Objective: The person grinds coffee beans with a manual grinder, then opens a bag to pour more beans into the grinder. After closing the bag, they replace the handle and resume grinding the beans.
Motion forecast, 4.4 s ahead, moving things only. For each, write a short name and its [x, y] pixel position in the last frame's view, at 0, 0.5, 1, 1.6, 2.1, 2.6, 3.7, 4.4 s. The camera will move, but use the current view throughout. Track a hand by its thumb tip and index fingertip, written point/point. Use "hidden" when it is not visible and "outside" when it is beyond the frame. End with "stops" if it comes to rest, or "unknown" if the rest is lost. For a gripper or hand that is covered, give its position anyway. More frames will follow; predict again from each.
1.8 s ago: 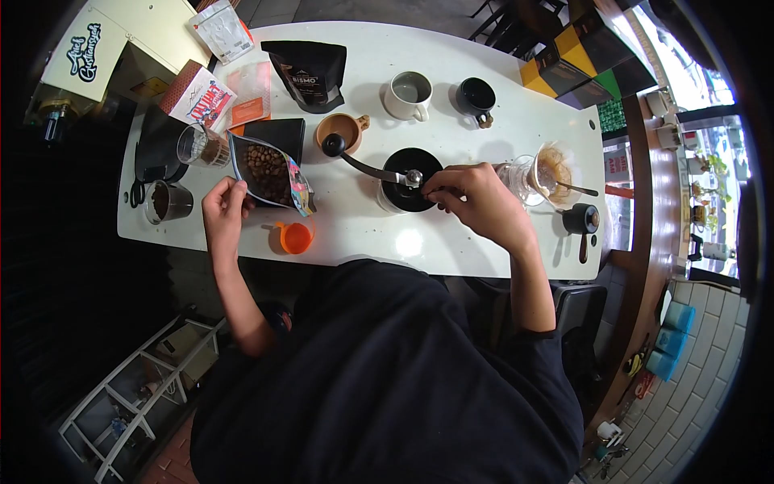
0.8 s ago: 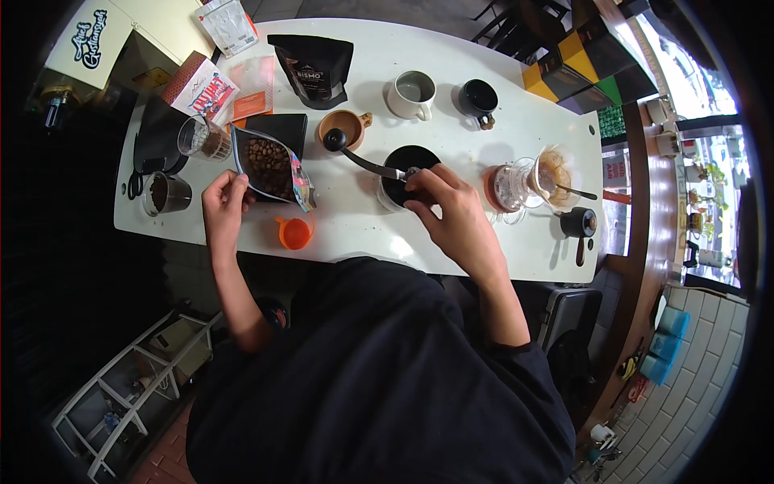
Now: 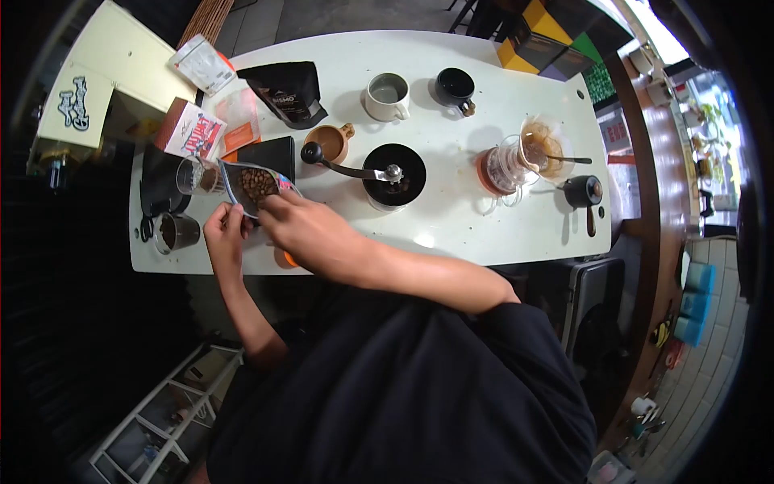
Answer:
right hand: [291, 234]/[272, 225] [251, 228]/[258, 219] [437, 211]/[424, 184] [421, 209]/[416, 183] [424, 213]/[407, 193] [432, 212]/[419, 190] [431, 201]/[414, 189] [407, 189]/[398, 171]

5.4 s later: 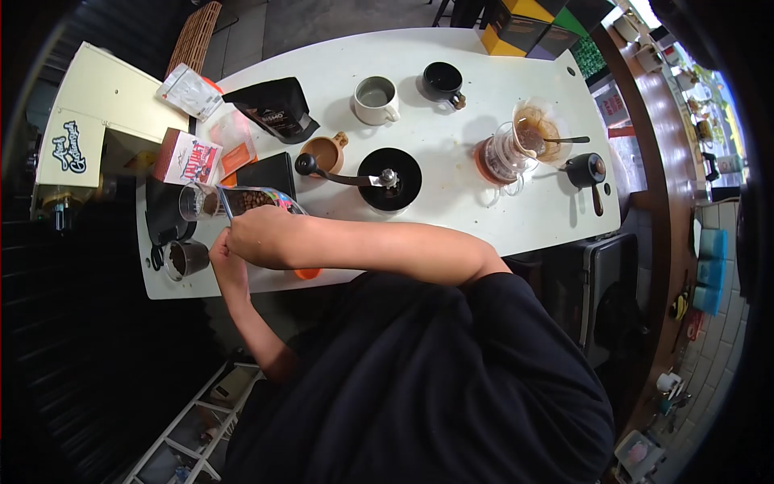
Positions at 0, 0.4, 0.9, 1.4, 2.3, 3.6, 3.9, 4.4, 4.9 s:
colorful coffee bean pouch: [256, 201] [255, 199] [245, 213] [264, 216] stops
right hand: [255, 251]/[252, 244] [254, 255]/[257, 243] [279, 225]/[268, 226] [362, 180]/[354, 178] [376, 178]/[365, 176] [389, 208]/[380, 205] [437, 160]/[422, 157] [332, 249]/[324, 238] [331, 236]/[323, 228]

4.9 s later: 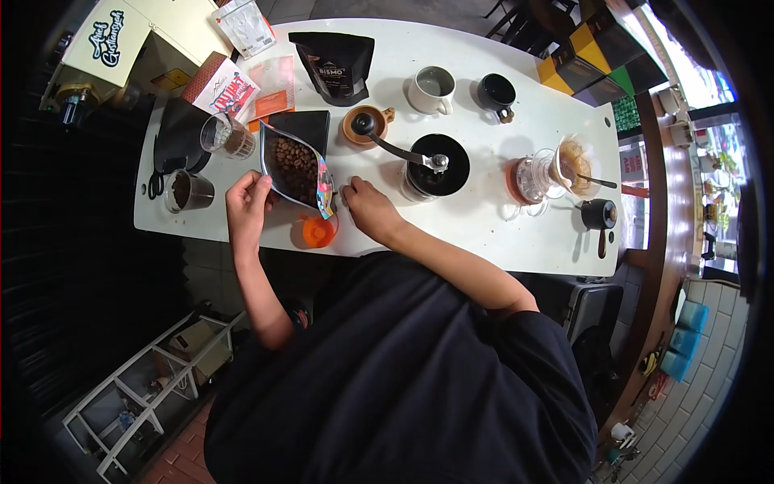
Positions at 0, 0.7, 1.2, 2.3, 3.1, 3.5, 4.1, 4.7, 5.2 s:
colorful coffee bean pouch: [296, 168] [295, 169] [297, 166] [296, 169] [295, 172] [297, 172] [299, 173] [286, 166] [282, 158]
left hand: [268, 174]/[268, 193] [267, 175]/[266, 195] [269, 173]/[268, 191] [267, 175]/[267, 195] [264, 176]/[261, 194] [266, 171]/[263, 188] [268, 169]/[273, 177] [275, 178]/[277, 191] [271, 185]/[274, 195]
right hand: [353, 207]/[347, 197] [439, 189]/[438, 180] [456, 217]/[441, 190] [442, 209]/[434, 175] [471, 232]/[474, 223] [488, 270]/[496, 265] [475, 347]/[485, 347] [303, 247]/[291, 235] [285, 201]/[289, 204]

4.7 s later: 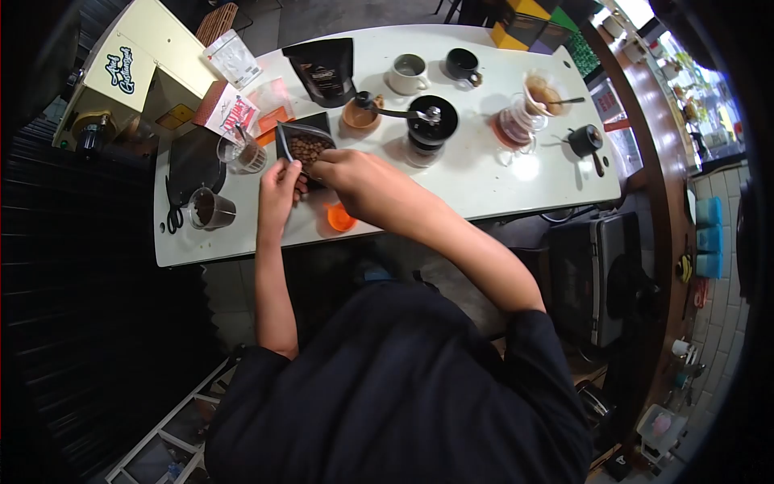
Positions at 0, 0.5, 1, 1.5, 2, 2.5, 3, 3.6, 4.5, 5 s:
colorful coffee bean pouch: [305, 150] [299, 147] [301, 158] [318, 159] [316, 158] [315, 156] [314, 158] [322, 150] [327, 143] [327, 144]
left hand: [297, 162]/[300, 174] [294, 170]/[298, 179] [293, 168]/[296, 182] [292, 164]/[297, 180] [292, 164]/[295, 182] [292, 164]/[296, 181] [295, 169]/[293, 176] [293, 135]/[299, 120] [289, 121]/[306, 125] [289, 121]/[305, 130]
right hand: [340, 188]/[327, 183] [308, 185]/[312, 188] [317, 163]/[317, 164] [421, 89]/[420, 84] [425, 103]/[421, 99] [429, 99]/[424, 96] [355, 149]/[353, 136] [353, 181]/[359, 174] [373, 176]/[375, 166] [368, 179]/[369, 166]

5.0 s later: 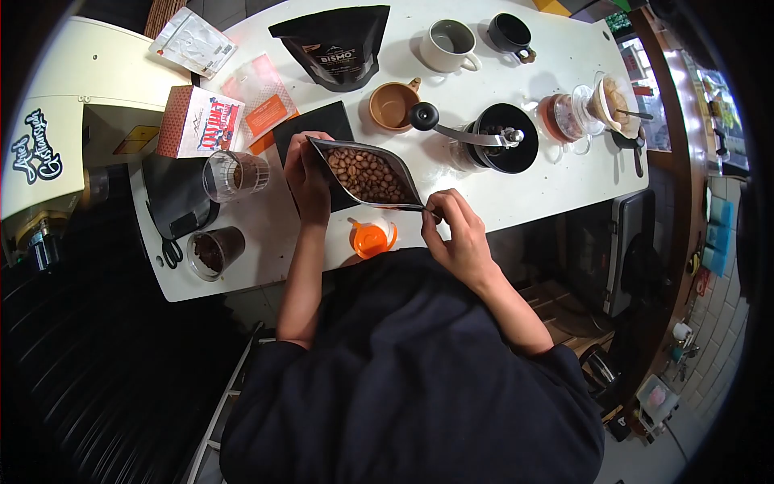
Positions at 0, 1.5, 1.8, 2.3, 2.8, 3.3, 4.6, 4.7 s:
colorful coffee bean pouch: [365, 173] [382, 200] [406, 206] [419, 221] [428, 216] [463, 220] [518, 238] [519, 239]
left hand: [302, 142]/[324, 145] [285, 166]/[313, 172] [313, 164]/[339, 166] [317, 178]/[348, 177] [354, 166]/[370, 182] [389, 187]/[402, 196] [478, 246]/[475, 237] [479, 248]/[476, 239]
right hand: [425, 218]/[429, 207] [476, 237]/[482, 234] [490, 254]/[499, 254] [500, 259]/[506, 254] [488, 262]/[497, 250] [485, 241]/[496, 196] [552, 240]/[555, 231] [553, 243]/[556, 234]

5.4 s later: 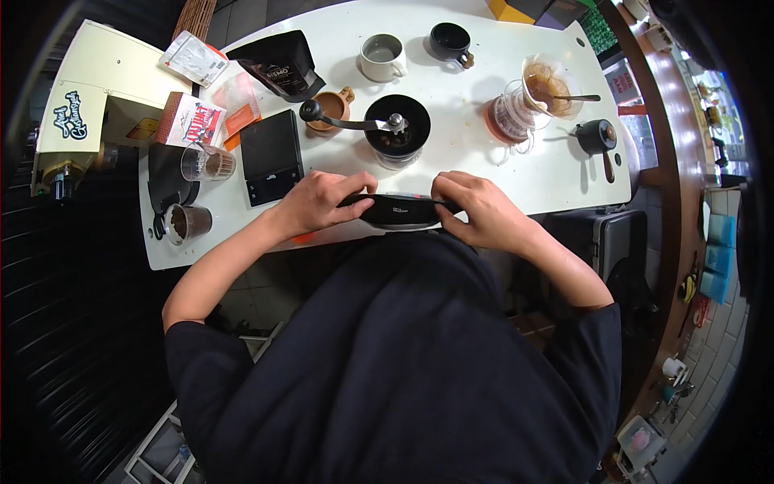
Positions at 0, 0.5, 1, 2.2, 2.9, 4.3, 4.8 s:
colorful coffee bean pouch: [400, 211] [394, 195] [400, 195] [398, 205] [521, 293] [617, 262] [630, 298]
left hand: [368, 206]/[360, 197] [362, 190]/[363, 182] [380, 197]/[379, 187] [379, 200]/[388, 195] [508, 295]/[518, 289] [616, 261]/[622, 260] [631, 296]/[634, 296]
right hand: [444, 212]/[443, 198] [430, 206]/[431, 195] [424, 207]/[426, 197] [413, 228]/[416, 215] [507, 307]/[512, 304] [617, 277]/[620, 267] [627, 311]/[627, 307]

